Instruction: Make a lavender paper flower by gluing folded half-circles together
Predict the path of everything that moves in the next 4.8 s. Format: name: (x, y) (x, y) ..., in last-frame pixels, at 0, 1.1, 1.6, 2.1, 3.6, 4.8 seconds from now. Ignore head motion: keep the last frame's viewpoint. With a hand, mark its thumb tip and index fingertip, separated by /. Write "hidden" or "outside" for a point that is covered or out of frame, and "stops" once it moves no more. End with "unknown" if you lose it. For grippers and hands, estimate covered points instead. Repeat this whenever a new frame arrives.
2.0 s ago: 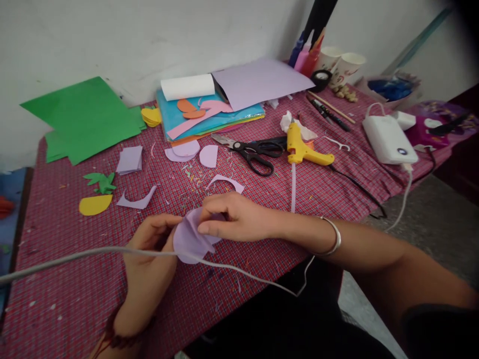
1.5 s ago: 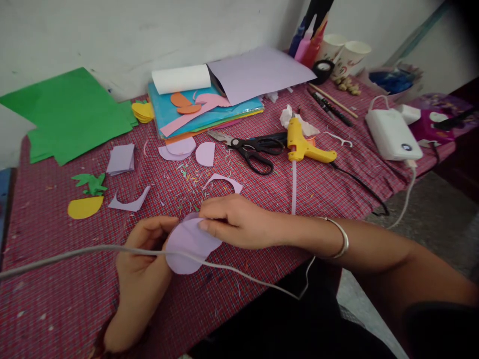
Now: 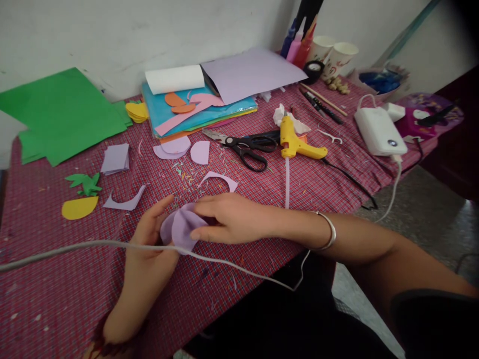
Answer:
lavender paper flower: (183, 228) (188, 239) (184, 212) (183, 219) (182, 224) (173, 220)
left hand: (195, 236)/(173, 199) (194, 229)/(190, 211) (181, 229)/(161, 196) unknown
right hand: (186, 242)/(201, 232) (197, 243)/(206, 238) (191, 211)/(203, 212) (191, 220)/(198, 218) (194, 225)/(203, 227) (192, 226)/(202, 226)

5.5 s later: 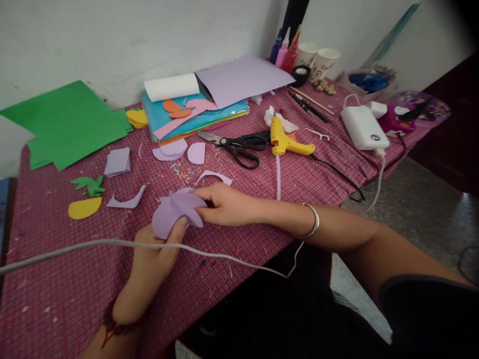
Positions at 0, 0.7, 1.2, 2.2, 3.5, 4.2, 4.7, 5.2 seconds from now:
left hand: (186, 222)/(181, 241) (186, 221)/(180, 240) (187, 223)/(180, 241) (188, 220)/(183, 232) (190, 221)/(187, 232) (191, 225)/(188, 234) (192, 228)/(193, 221) (192, 227)/(191, 223)

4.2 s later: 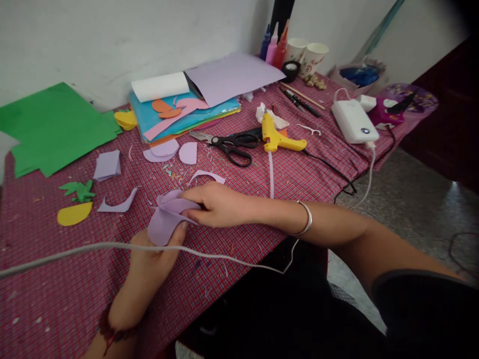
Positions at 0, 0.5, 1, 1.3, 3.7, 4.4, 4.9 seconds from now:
lavender paper flower: (169, 214) (168, 217) (169, 215) (170, 216) (148, 224) (162, 231) (172, 224)
left hand: (185, 226)/(182, 235) (185, 229)/(187, 223) (185, 228)/(185, 225) (187, 228)/(185, 235) unknown
right hand: (185, 214)/(189, 217) (185, 219)/(189, 221) (186, 218)/(189, 221) (186, 217)/(189, 218) (183, 210)/(188, 205) (182, 224)/(184, 231) (182, 224)/(185, 230)

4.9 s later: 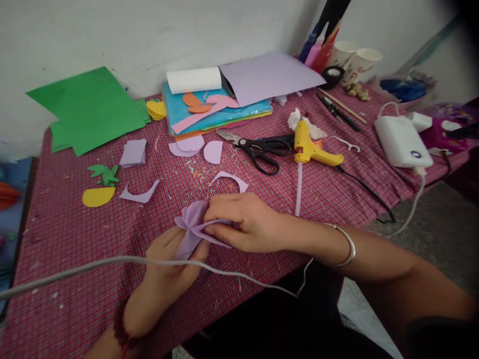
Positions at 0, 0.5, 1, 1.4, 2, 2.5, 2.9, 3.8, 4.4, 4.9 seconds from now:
lavender paper flower: (195, 227) (203, 228) (203, 226) (204, 227) (203, 225) (207, 224) stops
right hand: (207, 230)/(209, 237) (212, 230)/(211, 235) (211, 228)/(210, 233) (210, 231)/(212, 236) (211, 227)/(214, 233) (211, 224)/(214, 227) (212, 224)/(212, 225) (212, 224)/(215, 225) (217, 222)/(216, 223) (213, 226)/(215, 227)

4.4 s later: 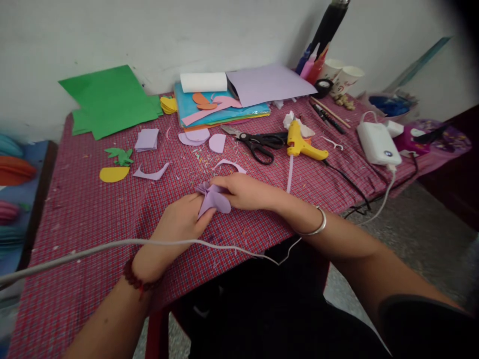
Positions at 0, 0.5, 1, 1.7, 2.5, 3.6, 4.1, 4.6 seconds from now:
left hand: (214, 208)/(208, 215) (214, 210)/(208, 215) (212, 207)/(205, 214) (212, 212)/(207, 217) (209, 219)/(211, 221) (210, 215)/(207, 218) stops
right hand: (219, 198)/(217, 199) (215, 201)/(217, 202) (214, 201)/(215, 204) (215, 204)/(215, 208) (216, 208)/(212, 208) (216, 204)/(210, 206) stops

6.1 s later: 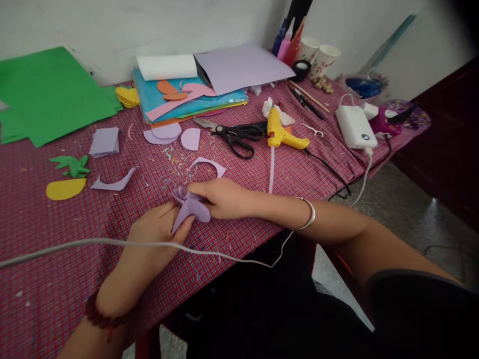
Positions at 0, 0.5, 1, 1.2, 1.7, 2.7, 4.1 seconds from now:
left hand: (191, 217)/(185, 223) (190, 221)/(186, 225) (188, 226)/(187, 227) (188, 226)/(188, 225) (190, 225)/(185, 227) (191, 220)/(186, 227) (192, 221)/(189, 222)
right hand: (196, 209)/(195, 206) (192, 210)/(190, 209) (194, 211)/(189, 210) (193, 213)/(192, 214) (187, 213)/(191, 216) (197, 214)/(199, 214) (197, 213)/(199, 214)

